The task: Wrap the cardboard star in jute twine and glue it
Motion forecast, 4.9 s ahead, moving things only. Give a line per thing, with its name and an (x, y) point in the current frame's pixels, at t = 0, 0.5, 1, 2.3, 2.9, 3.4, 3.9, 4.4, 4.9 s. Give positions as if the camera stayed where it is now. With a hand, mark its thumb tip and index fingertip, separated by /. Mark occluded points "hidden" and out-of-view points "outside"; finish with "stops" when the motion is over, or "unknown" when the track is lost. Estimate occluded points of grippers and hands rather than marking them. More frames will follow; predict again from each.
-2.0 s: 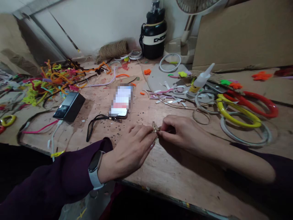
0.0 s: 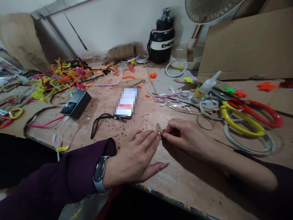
left hand: (166, 166)/(161, 137) (163, 159)/(162, 139) (161, 158)/(161, 139) (152, 140)/(155, 137) (155, 141)/(156, 137) (155, 138)/(157, 135) (157, 136)/(157, 134) (154, 134)/(157, 134) (152, 132)/(156, 132)
right hand: (164, 133)/(169, 137) (163, 132)/(169, 137) (165, 132)/(169, 135) (161, 139)/(165, 140) (162, 132)/(165, 136) (160, 132)/(165, 137) (161, 133)/(166, 138) (163, 132)/(166, 137) (160, 135)/(163, 141)

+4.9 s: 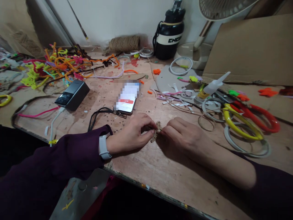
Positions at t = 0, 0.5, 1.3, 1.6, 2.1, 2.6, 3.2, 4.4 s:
left hand: (154, 130)/(158, 130) (155, 133)/(156, 127) (151, 144)/(158, 133) (151, 144)/(158, 132) (149, 145)/(158, 135) (149, 146)/(158, 135) (150, 147)/(158, 138) (157, 146)/(162, 137)
right hand: (162, 133)/(165, 139) (163, 132)/(163, 137) (165, 138)/(163, 141) (167, 136)/(164, 140) (167, 134)/(164, 139) (166, 130)/(165, 132) (164, 128)/(164, 132) (165, 129)/(166, 134)

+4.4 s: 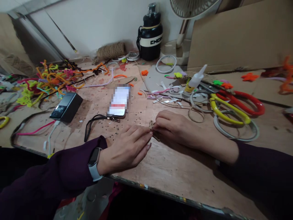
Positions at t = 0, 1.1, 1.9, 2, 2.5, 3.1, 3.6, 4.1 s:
left hand: (150, 144)/(154, 134) (159, 148)/(155, 133) (147, 135)/(149, 130) (146, 135)/(149, 131) (142, 135)/(149, 130) (143, 139)/(147, 126) (157, 157)/(151, 122) (156, 158)/(154, 122)
right hand: (156, 126)/(159, 131) (154, 127)/(157, 130) (157, 127)/(154, 128) (157, 128)/(155, 129) (158, 129)/(153, 132) (157, 138)/(159, 142) (155, 138)/(158, 142) (156, 136)/(156, 139)

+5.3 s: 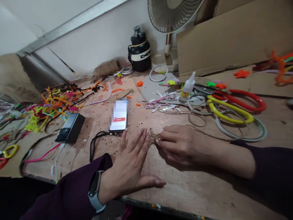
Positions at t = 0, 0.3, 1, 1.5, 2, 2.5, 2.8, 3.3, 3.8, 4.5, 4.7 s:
left hand: (162, 188)/(152, 137) (163, 187)/(153, 139) (164, 181)/(152, 144) (164, 182)/(153, 145) (163, 180)/(152, 144) (163, 177)/(153, 143) (163, 176)/(153, 144) (160, 170)/(153, 144) (160, 170)/(153, 145) (160, 170)/(154, 145) (161, 170)/(155, 143)
right hand: (161, 148)/(163, 151) (160, 150)/(163, 152) (163, 147)/(161, 149) (159, 140)/(164, 139) (158, 136)/(164, 141) (157, 135)/(164, 141) (157, 136)/(163, 141) (154, 134)/(160, 139) (150, 134)/(157, 136) (149, 134)/(153, 134) (149, 134)/(153, 134)

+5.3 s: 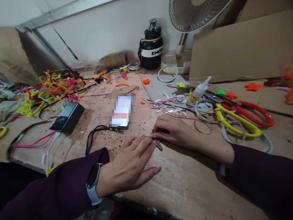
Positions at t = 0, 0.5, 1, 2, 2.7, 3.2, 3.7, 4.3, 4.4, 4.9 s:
left hand: (161, 171)/(157, 144) (161, 168)/(157, 144) (148, 160)/(157, 148) (147, 160)/(157, 149) (148, 164)/(157, 149) (148, 165)/(157, 150) stops
right hand: (152, 136)/(157, 135) (151, 134)/(153, 132) (160, 143)/(167, 143) (160, 140)/(163, 142) (158, 138)/(162, 140) stops

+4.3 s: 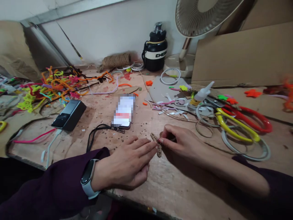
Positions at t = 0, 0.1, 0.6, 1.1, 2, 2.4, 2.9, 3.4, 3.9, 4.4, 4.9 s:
left hand: (148, 166)/(159, 150) (148, 165)/(158, 150) (148, 166)/(159, 150) (149, 165)/(159, 150) (147, 164)/(158, 150) (147, 164)/(158, 150) (155, 158)/(160, 147) (154, 152)/(159, 145) (152, 149)/(159, 144) (153, 150)/(160, 145) (151, 148)/(160, 144)
right hand: (159, 137)/(164, 141) (159, 137)/(164, 141) (158, 138)/(164, 142) (159, 138)/(164, 142) (162, 142)/(165, 143) (161, 142)/(166, 143) (162, 144)/(164, 145) (162, 145)/(167, 151) (164, 148)/(165, 152) (163, 144)/(164, 148) (163, 143)/(165, 144)

